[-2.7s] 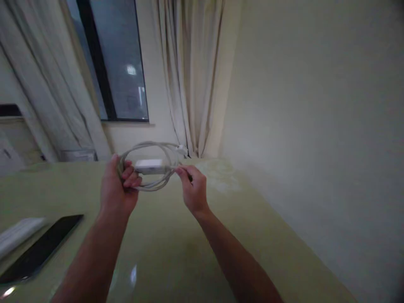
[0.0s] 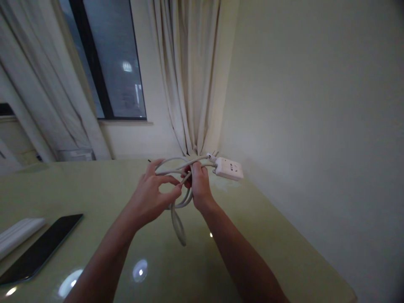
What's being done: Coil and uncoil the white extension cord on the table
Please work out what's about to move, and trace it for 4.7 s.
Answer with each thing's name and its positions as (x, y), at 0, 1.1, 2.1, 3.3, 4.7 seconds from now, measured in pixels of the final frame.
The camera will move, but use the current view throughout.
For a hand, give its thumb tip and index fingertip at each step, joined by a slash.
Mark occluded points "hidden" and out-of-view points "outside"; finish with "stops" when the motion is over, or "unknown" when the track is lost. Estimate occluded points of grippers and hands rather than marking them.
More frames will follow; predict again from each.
white extension cord with socket and plug: (184, 181) (152, 185) (169, 201) (158, 185) (149, 186)
left hand: (180, 185)/(180, 185) (138, 158)/(143, 160) (173, 177)/(170, 179) (139, 163)/(132, 162) (125, 158)/(123, 160)
right hand: (192, 159)/(186, 169) (196, 157)/(195, 160) (187, 157)/(174, 167) (226, 142)/(227, 141) (199, 189)/(188, 184)

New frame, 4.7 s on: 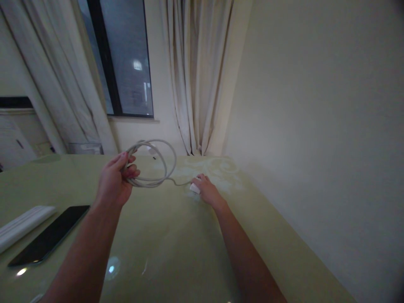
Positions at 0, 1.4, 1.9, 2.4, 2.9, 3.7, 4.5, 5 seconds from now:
white extension cord with socket and plug: (153, 183) (165, 197) (167, 199) (174, 202) (173, 193) (178, 199) (178, 200) (176, 208)
left hand: (132, 154)/(130, 156) (149, 157)/(154, 162) (159, 161)/(157, 159) (164, 165)/(163, 162) (167, 170)/(166, 169) (175, 172)/(171, 174) (174, 169)/(170, 169) (172, 170)/(168, 176)
right hand: (201, 189)/(191, 184) (185, 173)/(185, 177) (191, 174)/(189, 166) (187, 174)/(184, 175) (202, 161)/(202, 162) unknown

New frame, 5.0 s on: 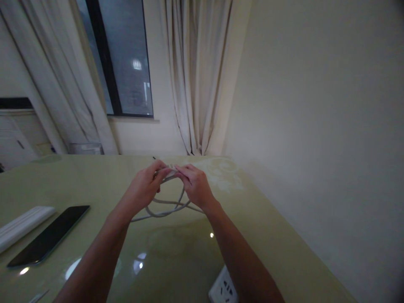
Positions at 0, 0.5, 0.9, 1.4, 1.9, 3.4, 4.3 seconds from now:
white extension cord with socket and plug: (175, 209) (176, 211) (176, 209) (177, 210) (183, 209) (170, 196) (181, 218)
left hand: (171, 170)/(167, 176) (176, 176)/(171, 176) (177, 178)/(171, 173) (179, 181)/(175, 179) (182, 177)/(176, 179) (157, 166)/(154, 166) (176, 229)/(177, 217)
right hand: (175, 173)/(170, 167) (180, 171)/(177, 175) (181, 171)/(176, 172) (180, 172)/(177, 173) (185, 167)/(184, 168) (213, 149)/(214, 147) (264, 154)/(255, 148)

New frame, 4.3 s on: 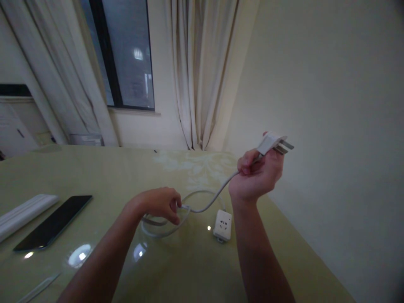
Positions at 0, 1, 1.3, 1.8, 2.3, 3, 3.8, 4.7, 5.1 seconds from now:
white extension cord with socket and plug: (183, 210) (182, 186) (190, 193) (155, 187) (165, 198) (161, 190) (192, 215) (189, 219) (183, 195)
left hand: (177, 221)/(178, 210) (188, 174)/(185, 167) (199, 180)/(196, 162) (180, 163)/(167, 151) (186, 179)/(185, 161) (148, 147)/(133, 137) (184, 202)/(180, 203) (199, 189)/(193, 197) (161, 162)/(159, 167)
right hand: (271, 149)/(262, 144) (303, 162)/(279, 148) (257, 150)/(241, 146) (188, 158)/(184, 151) (172, 176)/(177, 165) (190, 178)/(183, 171) (217, 144)/(213, 148) (226, 142)/(222, 145) (250, 139)/(241, 142)

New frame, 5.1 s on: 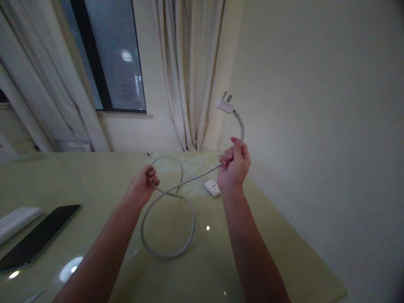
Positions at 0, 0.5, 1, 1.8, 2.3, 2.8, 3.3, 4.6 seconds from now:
white extension cord with socket and plug: (177, 196) (171, 191) (162, 199) (150, 227) (161, 211) (171, 212) (168, 209) (171, 217)
left hand: (153, 165)/(151, 170) (134, 158)/(130, 157) (117, 162)/(106, 151) (102, 230)/(106, 218) (142, 199)/(146, 204) (124, 140)/(129, 140) (124, 151)/(124, 148) (168, 215)/(172, 209)
right hand: (240, 137)/(232, 140) (259, 143)/(244, 139) (206, 149)/(202, 153) (276, 171)/(261, 172) (227, 184)/(223, 191) (234, 185)/(224, 188) (227, 187)/(219, 190) (246, 185)/(241, 184)

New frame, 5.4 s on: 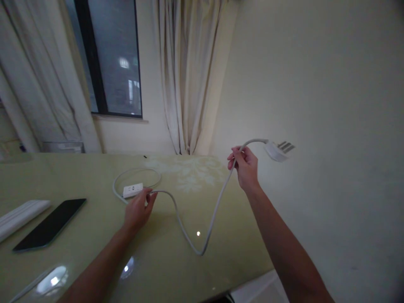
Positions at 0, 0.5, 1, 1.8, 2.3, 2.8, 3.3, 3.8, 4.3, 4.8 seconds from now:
white extension cord with socket and plug: (169, 194) (168, 193) (171, 200) (177, 213) (176, 202) (171, 208) (181, 219) (187, 214) (186, 201) (184, 199)
left hand: (155, 194)/(153, 193) (157, 194)/(157, 196) (163, 202)/(155, 213) (173, 219)/(167, 225) (172, 207)/(173, 207) (168, 203)/(168, 204) (178, 216)/(176, 219) (183, 214)/(182, 219) (181, 194)/(178, 200) (164, 176)/(160, 164)
right hand: (235, 148)/(234, 150) (214, 118)/(207, 121) (188, 138)/(193, 140) (186, 145)/(191, 145) (186, 132)/(191, 134) (199, 112)/(198, 105) (182, 153)/(183, 158) (185, 172)/(181, 178) (186, 179)/(184, 185) (187, 169)/(186, 175)

